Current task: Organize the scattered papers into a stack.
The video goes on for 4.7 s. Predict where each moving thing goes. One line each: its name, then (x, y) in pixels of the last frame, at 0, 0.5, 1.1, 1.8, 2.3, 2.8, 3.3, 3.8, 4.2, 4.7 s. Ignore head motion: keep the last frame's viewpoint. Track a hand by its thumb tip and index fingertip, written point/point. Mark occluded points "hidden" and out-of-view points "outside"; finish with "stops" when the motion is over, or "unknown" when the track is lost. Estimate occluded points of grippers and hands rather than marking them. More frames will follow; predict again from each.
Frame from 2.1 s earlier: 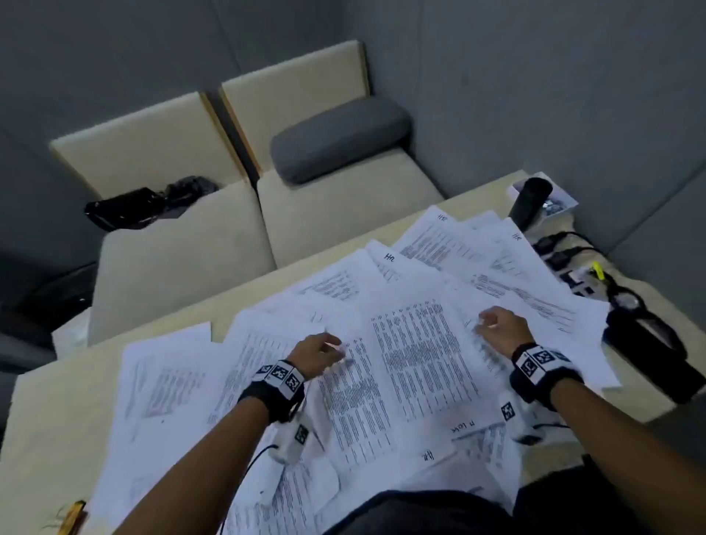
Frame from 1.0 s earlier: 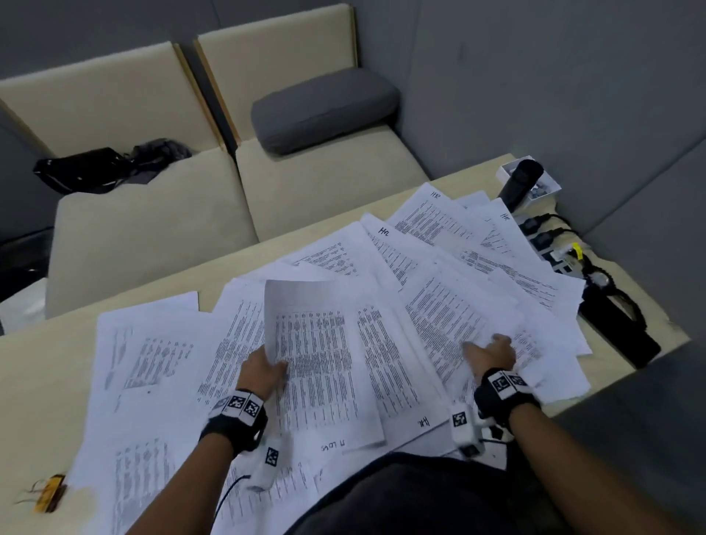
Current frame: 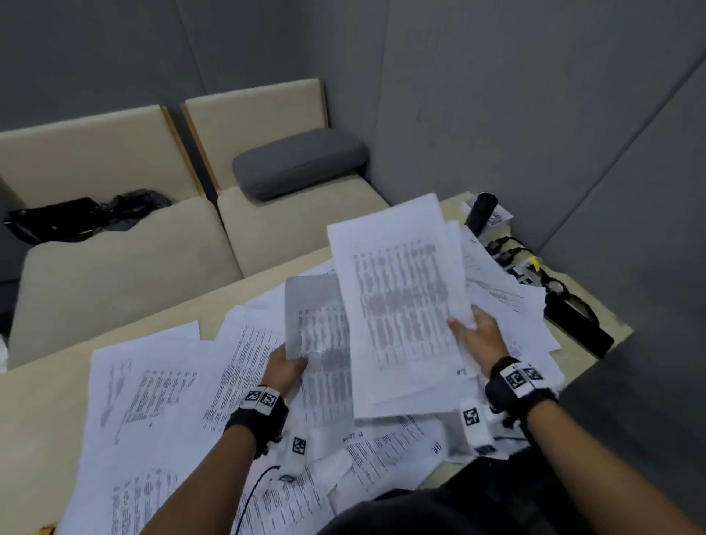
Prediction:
stack of printed papers: (322, 364) (370, 350) (377, 291) (391, 308) (373, 298) (335, 336) (350, 370) (348, 340) (399, 326) (402, 285)
few printed sheets: hidden hidden hidden hidden (445, 344) (433, 340) (450, 290) (423, 300) hidden hidden
left hand: (307, 362)/(309, 358) (338, 322)/(349, 343) (368, 305)/(353, 283) (373, 313)/(370, 296) (353, 299)/(346, 313) (318, 371)/(322, 374) (317, 358)/(313, 362) (344, 335)/(342, 337) (381, 312)/(365, 324) (383, 292)/(380, 271)
right hand: (449, 318)/(446, 310) (389, 344)/(392, 332) (410, 304)/(410, 277) (417, 324)/(420, 306) (427, 325)/(426, 311) (460, 343)/(481, 331) (480, 288)/(492, 279) (460, 287)/(456, 279) (418, 316)/(424, 298) (422, 285)/(425, 271)

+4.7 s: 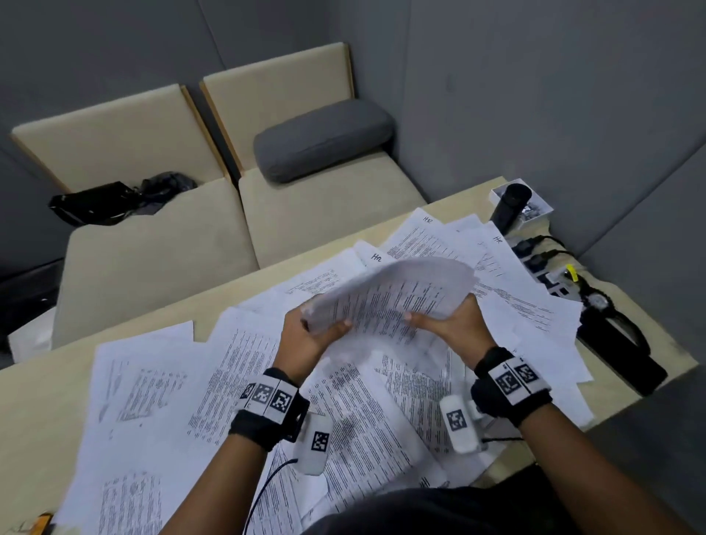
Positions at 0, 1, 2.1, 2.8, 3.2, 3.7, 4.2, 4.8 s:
stack of printed papers: (386, 309) (313, 327) (247, 441) (210, 425) (204, 435) (183, 431) (246, 406) (221, 383)
printed sheet marked HR: hidden (364, 463) (308, 365) hidden hidden hidden hidden hidden
printed sheet: hidden hidden hidden (281, 381) (271, 374) (293, 340) hidden hidden
left hand: (356, 322)/(351, 300) (283, 345)/(273, 357) (217, 441)/(214, 435) (169, 450)/(168, 444) (162, 451)/(158, 449) (149, 453)/(143, 449) (199, 402)/(209, 415) (193, 410)/(189, 399)
right hand: (403, 317)/(414, 294) (380, 352)/(382, 338) (363, 337)/(385, 321) (319, 384)/(322, 371) (267, 390)/(288, 381) (313, 317)/(324, 310) (282, 386)/(304, 355) (234, 373)/(259, 340)

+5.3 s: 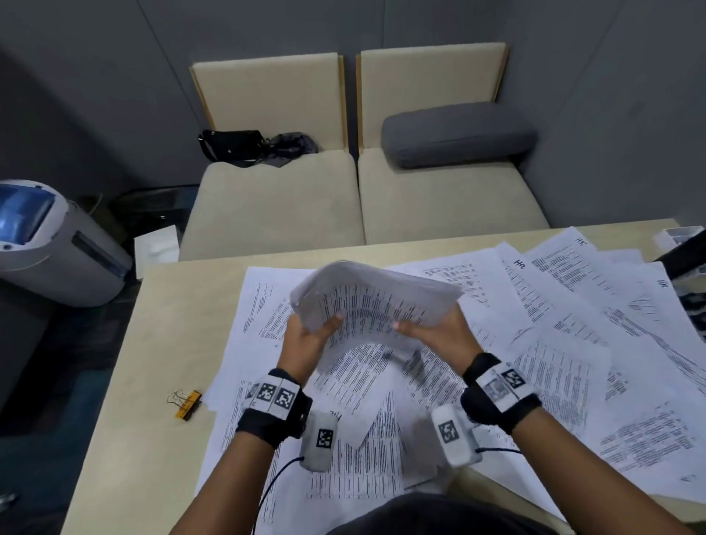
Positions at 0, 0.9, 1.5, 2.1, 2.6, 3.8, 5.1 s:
stack of printed papers: (373, 311) (293, 421) (291, 384) (370, 388) (394, 279) (245, 444) (313, 412)
printed sheets marked HR: hidden (367, 341) (463, 287) hidden hidden hidden hidden
left hand: (341, 313)/(338, 300) (257, 410)/(251, 416) (256, 373)/(251, 379) (340, 399)/(331, 397) (317, 325)/(315, 311) (208, 430)/(198, 428) (294, 402)/(283, 400)
right hand: (389, 325)/(404, 307) (361, 399)/(389, 375) (470, 365)/(475, 349) (422, 432)/(417, 382) (405, 332)/(430, 319) (355, 413)/(356, 413) (337, 386)/(350, 390)

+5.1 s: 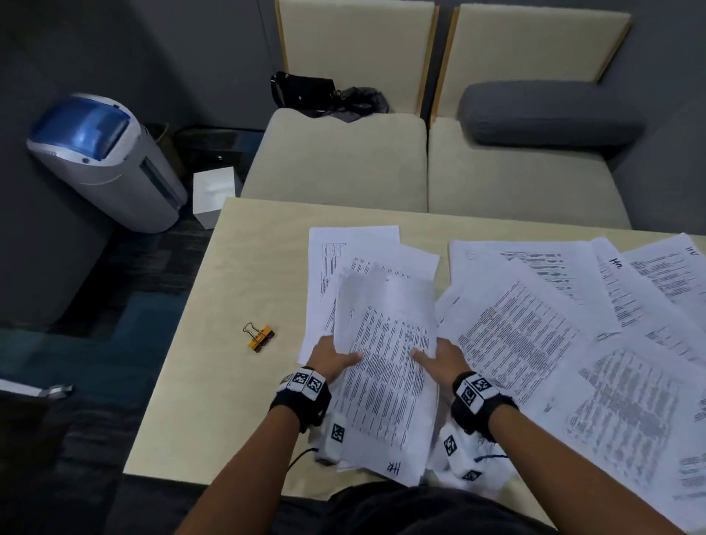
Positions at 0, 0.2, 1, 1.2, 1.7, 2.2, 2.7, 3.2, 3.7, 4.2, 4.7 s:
stack of printed papers: (382, 370) (354, 364) (298, 331) (299, 335) (252, 264) (445, 353) (498, 309) (537, 316) (535, 291) (537, 275) (528, 272)
few printed sheets: (375, 263) (375, 263) (365, 266) (367, 268) (410, 203) hidden hidden hidden hidden hidden hidden
left hand: (367, 356)/(352, 352) (330, 349)/(315, 353) (267, 322)/(264, 323) (268, 324)/(264, 326) (222, 268)/(221, 270) (387, 296)/(405, 304) (476, 313)/(465, 302) (508, 296)/(510, 276) (540, 275)/(507, 250) (499, 210)/(494, 228) (472, 206)/(455, 243)
right hand: (409, 349)/(420, 356) (424, 327)/(429, 324) (382, 267)/(381, 219) (377, 249)/(386, 237) (458, 168)/(477, 163) (479, 265)/(497, 238) (599, 324)/(567, 286) (591, 301)/(586, 282) (575, 305)/(581, 273) (632, 234)/(590, 235) (587, 248)/(586, 241)

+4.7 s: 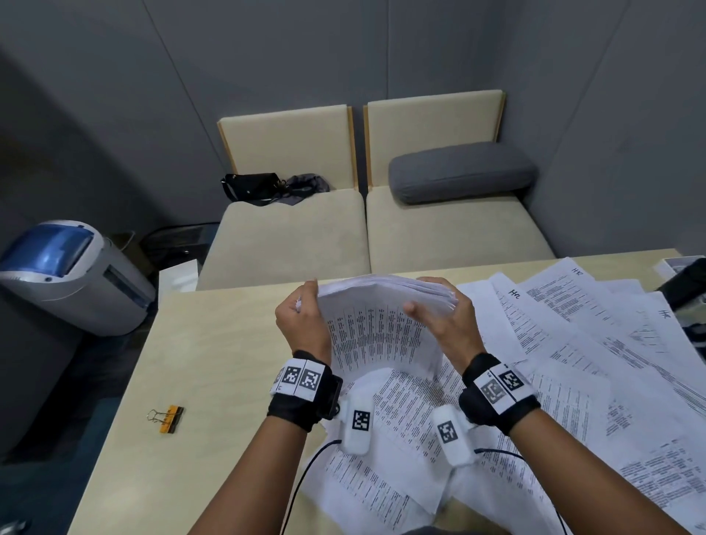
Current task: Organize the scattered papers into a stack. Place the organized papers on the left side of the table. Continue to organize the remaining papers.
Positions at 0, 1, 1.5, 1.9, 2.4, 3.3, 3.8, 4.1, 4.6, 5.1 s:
stack of printed papers: (377, 325) (382, 312) (254, 336) (232, 361) (219, 360) stops
stack of printed papers: hidden hidden (379, 402) (379, 402) (432, 401) (444, 450) (430, 458) (441, 427) (489, 325) (482, 297)
left hand: (315, 280)/(306, 313) (354, 327)/(339, 314) (199, 343)/(203, 339) (226, 340)/(213, 324) (390, 386)/(367, 362) (388, 426)/(368, 415) (381, 435)/(371, 409) (391, 412)/(383, 401) (424, 308)/(417, 306) (422, 300)/(418, 301)
right hand: (402, 300)/(414, 291) (395, 329)/(405, 332) (379, 339)/(385, 325) (426, 376)/(428, 366) (533, 438)/(539, 431) (459, 449)/(472, 449) (449, 440)/(458, 432) (460, 411)/(484, 375) (479, 374)/(481, 371) (483, 372)/(505, 371)

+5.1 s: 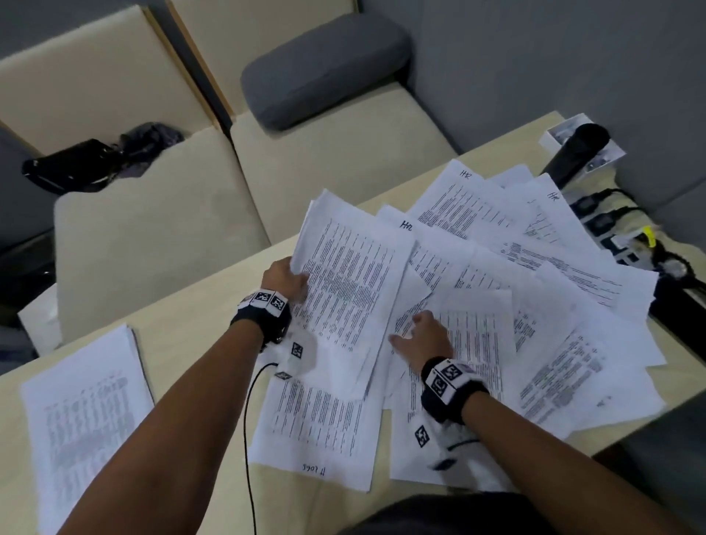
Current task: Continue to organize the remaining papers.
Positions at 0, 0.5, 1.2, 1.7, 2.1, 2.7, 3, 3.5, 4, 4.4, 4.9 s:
stack of printed papers: (344, 289) (351, 334) (181, 510) hidden (169, 476) outside hidden outside (289, 436) (283, 440) outside
printed sheet marked IT Logs: (320, 419) (320, 419) (362, 392) (387, 392) (411, 293) hidden hidden hidden hidden hidden hidden
left hand: (305, 275)/(303, 277) (315, 308)/(310, 301) (261, 328)/(250, 315) (135, 336)/(122, 320) (176, 380)/(161, 364) (234, 348)/(248, 342) (259, 347)/(232, 313) (280, 343)/(259, 320) (303, 335)/(291, 315) (307, 346)/(298, 328) (245, 322)/(263, 307)
right hand: (390, 336)/(413, 322) (388, 326)/(429, 310) (344, 313)/(367, 293) (371, 332)/(381, 331) (470, 258)/(473, 258) (348, 332)/(356, 291) (352, 302)/(365, 284) (359, 326)/(370, 296) (356, 327)/(367, 302) (352, 341)/(360, 310) (372, 270)/(362, 277)

